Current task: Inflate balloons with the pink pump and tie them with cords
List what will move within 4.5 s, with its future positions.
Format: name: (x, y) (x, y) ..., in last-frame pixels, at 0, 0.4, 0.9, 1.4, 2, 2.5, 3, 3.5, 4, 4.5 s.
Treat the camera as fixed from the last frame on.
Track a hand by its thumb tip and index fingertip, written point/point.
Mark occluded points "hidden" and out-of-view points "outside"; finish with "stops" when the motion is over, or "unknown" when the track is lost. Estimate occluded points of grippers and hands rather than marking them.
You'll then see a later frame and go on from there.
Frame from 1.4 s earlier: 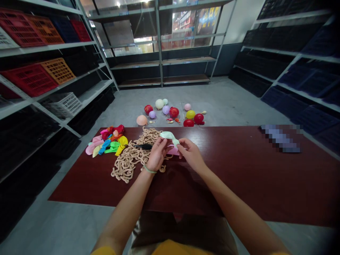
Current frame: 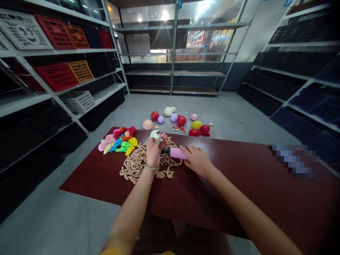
pale mint-white balloon: (155, 135) (147, 136) (148, 139) (155, 139) (145, 130) (157, 116) (138, 118) (163, 114) (160, 112) (151, 117)
pink hand pump: (176, 152) (187, 151) (185, 156) (184, 155) (191, 152) (191, 152) (186, 154) (192, 153) (190, 153) (186, 155)
left hand: (160, 137)/(159, 134) (153, 137)/(152, 134) (152, 137)/(152, 134) (159, 137)/(159, 134) (150, 123)/(157, 129) (170, 120)/(173, 129) (150, 115)/(155, 122) (178, 123)/(181, 130) (174, 123)/(175, 128) (165, 126)/(165, 130)
right hand: (187, 159)/(181, 147) (196, 161)/(191, 148) (192, 166)/(185, 153) (190, 164)/(185, 151) (196, 161)/(193, 149) (194, 161)/(195, 148) (192, 163)/(192, 150) (192, 163)/(194, 150) (192, 164)/(193, 149) (191, 166)/(191, 151)

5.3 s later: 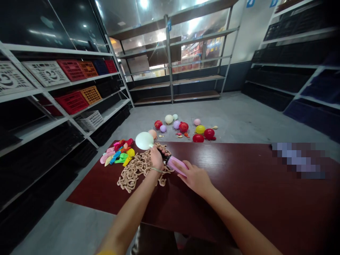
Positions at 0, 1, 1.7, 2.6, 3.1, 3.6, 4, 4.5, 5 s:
pale mint-white balloon: hidden (137, 124) (132, 130) (133, 142) (133, 149) (128, 147) (124, 145) (139, 144) (126, 148)
pink hand pump: (175, 164) (170, 165) (172, 165) (187, 157) (179, 159) (177, 163) (189, 158) (181, 159) (180, 158)
right hand: (181, 174)/(173, 162) (175, 177)/(169, 164) (177, 177)/(171, 162) (199, 160)/(196, 152) (192, 164)/(187, 154) (188, 168)/(184, 157) (200, 161)/(198, 153) (192, 164)/(189, 156) (194, 163)/(192, 156)

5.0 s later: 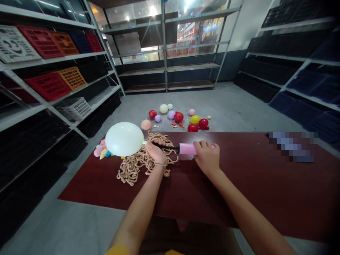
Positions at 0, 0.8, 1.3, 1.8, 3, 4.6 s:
pale mint-white balloon: (125, 139) (132, 130) (132, 131) hidden (140, 127) (136, 127)
pink hand pump: (184, 149) (179, 154) (183, 165) (178, 166) (175, 164) (170, 161)
right hand: (197, 153)/(195, 146) (189, 163)/(184, 146) (188, 177)/(185, 156) (181, 181)/(181, 159) (179, 177)/(178, 157) (174, 174)/(174, 154)

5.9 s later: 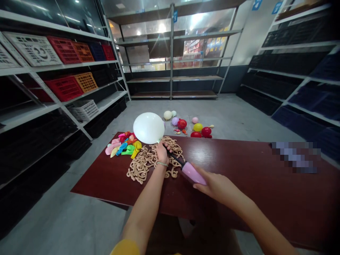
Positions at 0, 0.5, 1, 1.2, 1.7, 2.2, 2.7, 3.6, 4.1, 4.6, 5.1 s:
pale mint-white balloon: (149, 128) (148, 129) (147, 129) (147, 128) (147, 129) (145, 129) (145, 128) (141, 121) (151, 104) (193, 127) (177, 123)
pink hand pump: (190, 171) (180, 165) (178, 162) (188, 170) (178, 163) (179, 161) (189, 170) (199, 160) (182, 157) (183, 159) (185, 158)
left hand: (164, 140)/(164, 143) (165, 141)/(165, 144) (165, 140)/(166, 144) (165, 140)/(165, 144) (165, 140)/(165, 144) (164, 140)/(164, 144) (164, 141)/(165, 144) (153, 132)/(154, 136) (163, 133)/(165, 140) (176, 145)/(177, 151) (179, 147)/(179, 150)
right hand: (195, 184)/(191, 163) (185, 178)/(184, 159) (182, 173)/(182, 156) (192, 183)/(190, 163) (182, 173)/(182, 156) (184, 172)/(183, 156) (193, 180)/(191, 163) (207, 168)/(204, 155) (187, 162)/(183, 152) (191, 159)/(186, 153) (197, 157)/(190, 150)

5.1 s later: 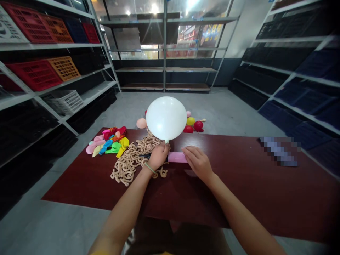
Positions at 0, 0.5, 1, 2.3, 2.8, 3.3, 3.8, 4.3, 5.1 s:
pale mint-white balloon: (166, 118) (177, 122) (183, 123) (173, 115) (136, 118) (158, 118) (184, 130) (183, 134) (179, 126)
short beige cord: hidden hidden hidden hidden (164, 143) (172, 136) (175, 121) (163, 130) (165, 136)
left hand: (168, 145)/(168, 148) (171, 148)/(169, 150) (169, 145)/(170, 150) (158, 136)/(158, 138) (146, 134)/(147, 135) (153, 135)/(153, 136) (163, 141)/(164, 141) (164, 142)/(166, 141) (161, 138)/(161, 139)
right hand: (187, 155)/(179, 148) (173, 144)/(160, 138) (175, 140)/(168, 137) (168, 138)/(157, 136) (165, 145)/(166, 146) (177, 129)/(177, 132) (181, 104)/(178, 106) (167, 122)/(167, 124) (171, 137)/(171, 138)

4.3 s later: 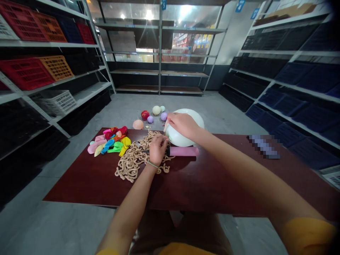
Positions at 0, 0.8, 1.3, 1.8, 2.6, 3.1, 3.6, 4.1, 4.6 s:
pale mint-white balloon: (184, 132) (180, 125) (165, 112) (168, 116) (199, 143) (204, 147) (212, 153) (225, 182) (224, 164)
short beige cord: (166, 128) (168, 134) (165, 134) (165, 134) (191, 129) (197, 145) (203, 149) (197, 149) (197, 143)
left hand: (167, 140)/(168, 139) (164, 136)/(164, 137) (161, 134)/(161, 135) (159, 134)/(159, 135) (185, 137)/(189, 132) (199, 150)/(193, 155) (197, 148)/(192, 156) (204, 153)/(199, 164) (203, 145)/(200, 158)
right hand: (171, 121)/(170, 123) (173, 134)/(173, 135) (168, 133)/(168, 135) (172, 135)/(171, 136) (199, 122)/(193, 122) (200, 135)/(196, 136) (207, 143)/(203, 136) (190, 138)/(189, 135) (207, 148)/(197, 143)

